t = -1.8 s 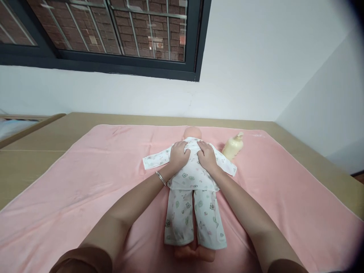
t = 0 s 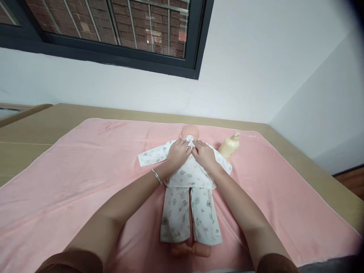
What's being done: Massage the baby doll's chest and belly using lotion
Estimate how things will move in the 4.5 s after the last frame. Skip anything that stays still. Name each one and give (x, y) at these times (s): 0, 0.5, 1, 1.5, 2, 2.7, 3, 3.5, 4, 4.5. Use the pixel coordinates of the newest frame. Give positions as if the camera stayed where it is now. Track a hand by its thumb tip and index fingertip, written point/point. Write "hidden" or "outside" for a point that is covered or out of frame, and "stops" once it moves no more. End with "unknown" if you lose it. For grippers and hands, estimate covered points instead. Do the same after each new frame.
left hand: (189, 147)/(190, 144) (187, 146)/(187, 141) (186, 146)/(186, 147) (187, 146)/(187, 141) (187, 146)/(187, 139) (183, 144)/(186, 139) (184, 144)/(186, 139) (186, 145)/(187, 139) (212, 132)/(222, 136) (221, 137)/(232, 141)
right hand: (194, 148)/(191, 143) (195, 148)/(192, 139) (196, 148)/(193, 143) (195, 147)/(194, 140) (195, 147)/(195, 139) (189, 150)/(189, 139) (190, 149)/(190, 138) (199, 146)/(195, 135) (249, 135)/(249, 120) (234, 141)/(228, 131)

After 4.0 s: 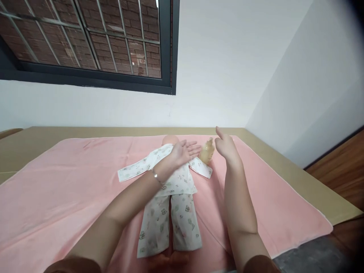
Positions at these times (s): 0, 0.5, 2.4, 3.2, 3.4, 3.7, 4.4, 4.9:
left hand: (186, 141)/(196, 143) (195, 144)/(205, 146) unknown
right hand: (216, 139)/(215, 127) (207, 146)/(203, 138) (167, 164)/(165, 135) (143, 197)/(128, 170) (156, 170)/(150, 149) (162, 164)/(156, 157) (165, 162)/(159, 154) (165, 163)/(161, 158)

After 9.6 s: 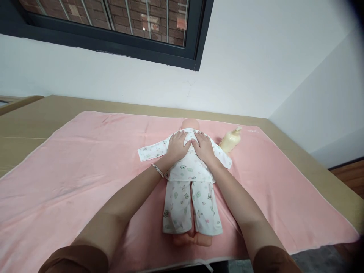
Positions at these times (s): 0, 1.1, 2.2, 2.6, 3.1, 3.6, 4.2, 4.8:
left hand: (189, 141)/(188, 133) (189, 140)/(189, 133) (188, 140)/(188, 140) (188, 141)/(188, 135) (189, 141)/(188, 138) (189, 141)/(189, 142) (189, 140)/(188, 140) (188, 140)/(188, 134)
right hand: (193, 139)/(194, 133) (192, 141)/(194, 133) (194, 141)/(195, 144) (193, 141)/(194, 133) (194, 141)/(194, 138) (195, 141)/(194, 143) (194, 141)/(193, 140) (195, 141)/(195, 135)

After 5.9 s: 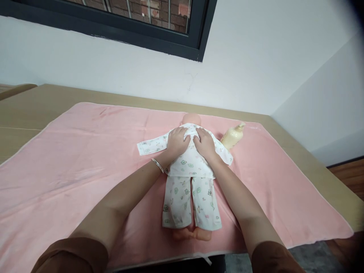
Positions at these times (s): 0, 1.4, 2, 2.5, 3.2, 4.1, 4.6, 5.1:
left hand: (188, 135)/(188, 129) (188, 136)/(189, 129) (188, 136)/(190, 134) (188, 136)/(189, 135) (188, 136)/(187, 138) (188, 136)/(187, 138) (186, 136)/(187, 134) (187, 135)/(188, 131)

